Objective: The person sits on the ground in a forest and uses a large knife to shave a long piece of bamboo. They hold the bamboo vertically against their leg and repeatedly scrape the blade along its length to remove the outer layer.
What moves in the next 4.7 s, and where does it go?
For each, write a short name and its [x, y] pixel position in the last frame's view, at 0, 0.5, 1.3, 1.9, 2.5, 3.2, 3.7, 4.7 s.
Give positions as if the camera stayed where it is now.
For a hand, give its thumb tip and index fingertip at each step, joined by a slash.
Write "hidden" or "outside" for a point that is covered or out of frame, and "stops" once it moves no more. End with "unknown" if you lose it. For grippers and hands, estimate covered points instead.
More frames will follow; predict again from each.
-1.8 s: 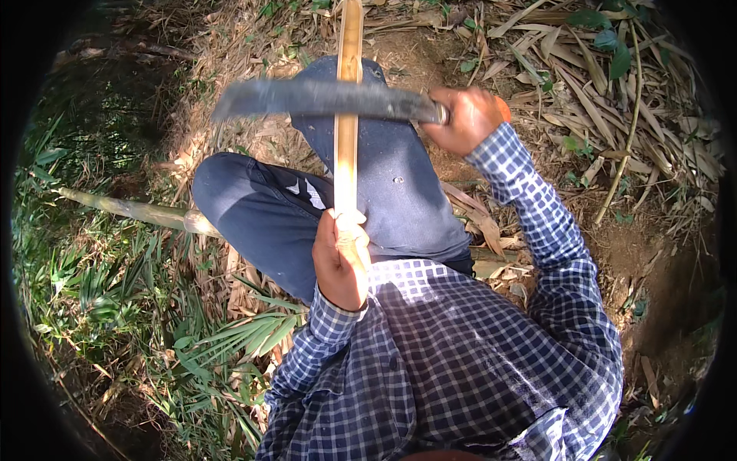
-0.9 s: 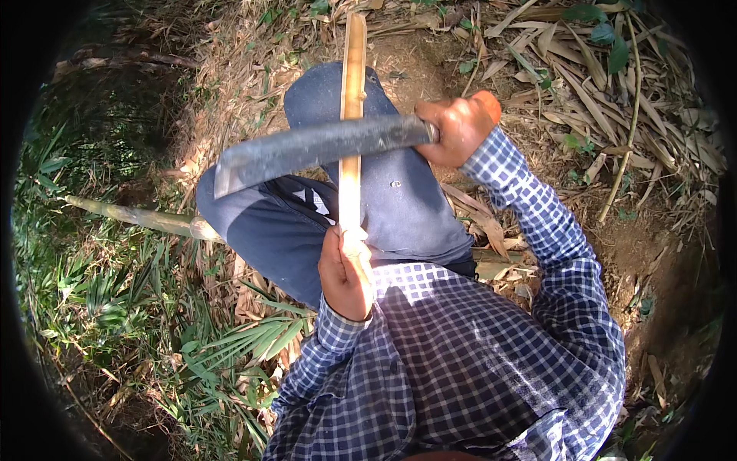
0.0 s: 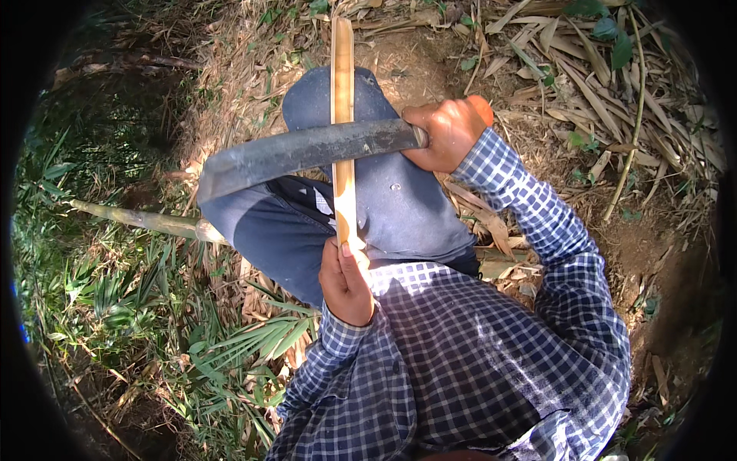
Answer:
large knife with orange handle: [343, 141] [341, 90] [348, 68] [358, 173] [347, 161] [354, 156] [349, 89] [341, 132]
split bamboo strip: [343, 157] [340, 152] [344, 156] [343, 123] [336, 124] [345, 132] [350, 147] [342, 158]
left hand: [340, 246]/[357, 254] [342, 245]/[357, 251] [345, 252]/[359, 257] [345, 190]/[355, 188] [344, 201]/[356, 192] [351, 203]/[363, 203] [353, 228]/[364, 227] [343, 254]/[354, 269]
right hand: [403, 140]/[409, 127] [406, 111]/[416, 105] [411, 86]/[420, 78] [424, 170]/[431, 150] [411, 165]/[417, 144] [419, 147]/[423, 133] [421, 113]/[429, 112] [402, 122]/[409, 114]

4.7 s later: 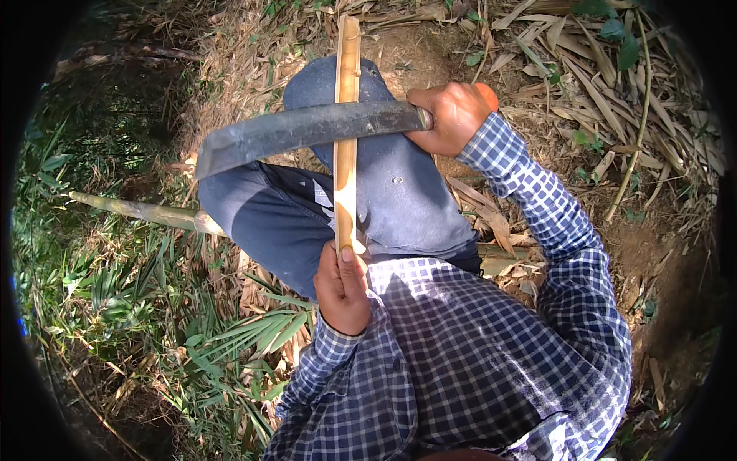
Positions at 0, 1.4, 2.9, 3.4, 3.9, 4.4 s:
large knife with orange handle: [346, 121] [442, 10] [352, 101] [355, 141] [353, 114] [349, 68]
split bamboo strip: [346, 148] [344, 146] [360, 137] [362, 155] [361, 148] [360, 147]
left hand: [345, 245]/[356, 262] [335, 257]/[348, 270] [365, 202]/[379, 208] [365, 210]/[378, 211] [367, 216]/[380, 221] [367, 223]/[382, 231]
right hand: [408, 113]/[414, 105] [442, 35]/[450, 32] [416, 107]/[427, 98] [413, 136]/[421, 121] [417, 123]/[422, 113] [414, 96]/[421, 89]

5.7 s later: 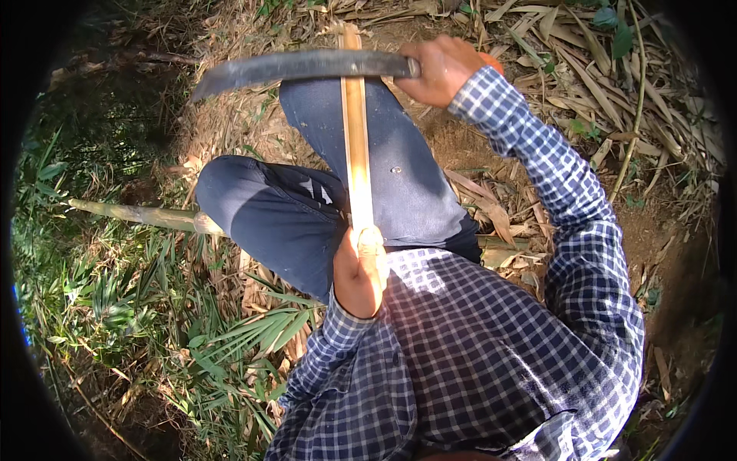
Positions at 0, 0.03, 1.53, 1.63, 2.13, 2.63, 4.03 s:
large knife with orange handle: [341, 63] [342, 83] [347, 143] [344, 75] [346, 102] [349, 148] [353, 149]
split bamboo strip: [357, 148] [356, 149] [350, 159] [348, 149] [351, 154] [350, 132] [351, 154]
right hand: [405, 74]/[409, 67] [403, 78]/[406, 70] [407, 128]/[410, 114] [411, 90]/[420, 87] [410, 89]/[412, 80] [410, 143]/[416, 125] [413, 130]/[419, 119]

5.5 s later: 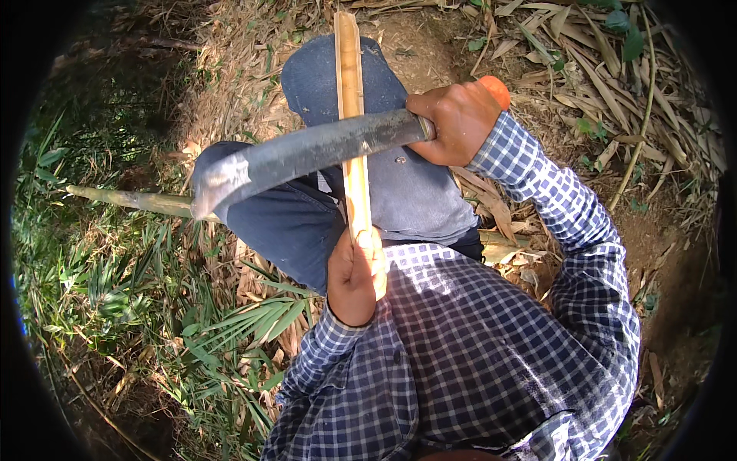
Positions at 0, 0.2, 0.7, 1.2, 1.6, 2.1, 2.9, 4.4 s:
large knife with orange handle: [348, 138] [350, 107] [353, 89] [353, 117] [348, 65] [349, 65] [355, 90] [349, 9]
split bamboo strip: [354, 145] [356, 141] [359, 136] [360, 144] [360, 144] [358, 148] [357, 147] [338, 157]
left hand: [359, 233]/[378, 244] [360, 232]/[378, 242] [365, 228]/[380, 232] [365, 236]/[382, 245] [366, 237]/[385, 244] [364, 243]/[381, 248] [366, 241]/[380, 245] [289, 239]/[296, 253]
right hand: [413, 128]/[417, 112] [419, 116]/[429, 104] [417, 100]/[424, 87] [415, 106]/[422, 97] [415, 89]/[420, 83] [419, 80]/[420, 68] [424, 105]/[431, 96] [410, 65]/[403, 30]

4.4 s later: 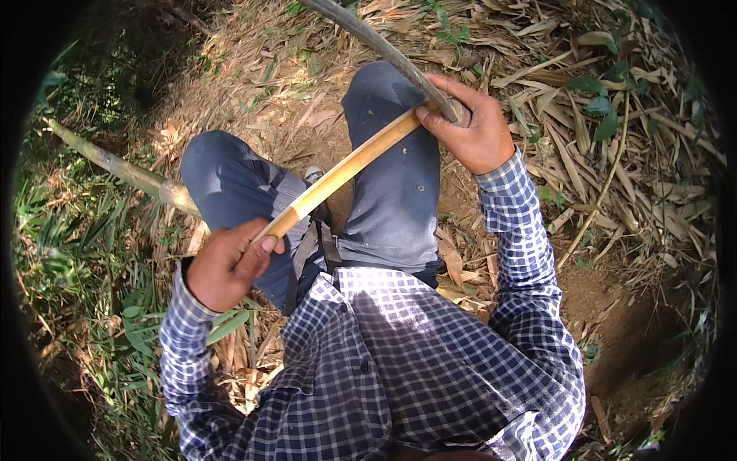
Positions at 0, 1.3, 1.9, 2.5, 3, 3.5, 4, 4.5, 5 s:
large knife with orange handle: [389, 52] [446, 62] [438, 90] [430, 88] [391, 112] [364, 130] [351, 133] [347, 144] [350, 140]
split bamboo strip: [342, 173] [343, 64] [404, 80] [402, 84] [401, 83] [384, 96] [374, 100] [365, 107] [368, 105]
left hand: [274, 237]/[274, 254] [372, 122]/[392, 144] [387, 148]/[392, 158] [373, 136]/[384, 156] [384, 137]/[395, 161] [367, 147]/[380, 175] [359, 147]/[372, 177] stops
right hand: [421, 113]/[423, 83] [431, 160]/[424, 155] [437, 178]/[439, 180] [432, 175]/[437, 179] [434, 190]/[445, 178] [422, 182]/[437, 169] [411, 161]/[425, 150] [412, 163]/[426, 155] [407, 161]/[423, 148]

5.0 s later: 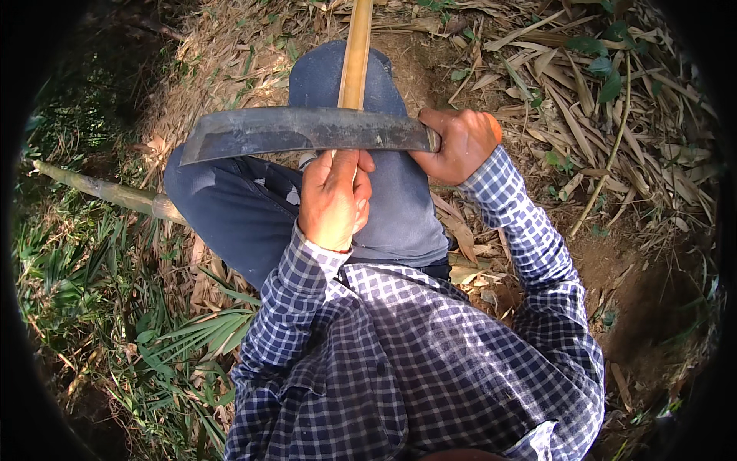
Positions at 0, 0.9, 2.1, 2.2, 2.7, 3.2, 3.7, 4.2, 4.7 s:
large knife with orange handle: [339, 129] [349, 91] [336, 119] [335, 136] [327, 128] [345, 70] [336, 130] [336, 146] [329, 167]
split bamboo strip: [351, 90] [361, 114] [354, 132] [357, 123] [350, 126] [343, 138] [342, 151] [352, 121] [352, 132]
left hand: [346, 140]/[366, 168] [360, 152]/[385, 172] [346, 187]/[371, 202] [346, 190]/[372, 206] [343, 195]/[370, 207] [336, 218]/[362, 231] [322, 247]/[352, 257] [341, 188]/[363, 201] [347, 199]/[376, 206]
right hand: [404, 145]/[419, 128] [423, 131]/[430, 124] [412, 149]/[421, 137] [408, 145]/[417, 129] [405, 141]/[416, 133] [418, 115]/[426, 109] [412, 148]/[416, 128] [405, 154]/[425, 144] [402, 168]/[416, 155]

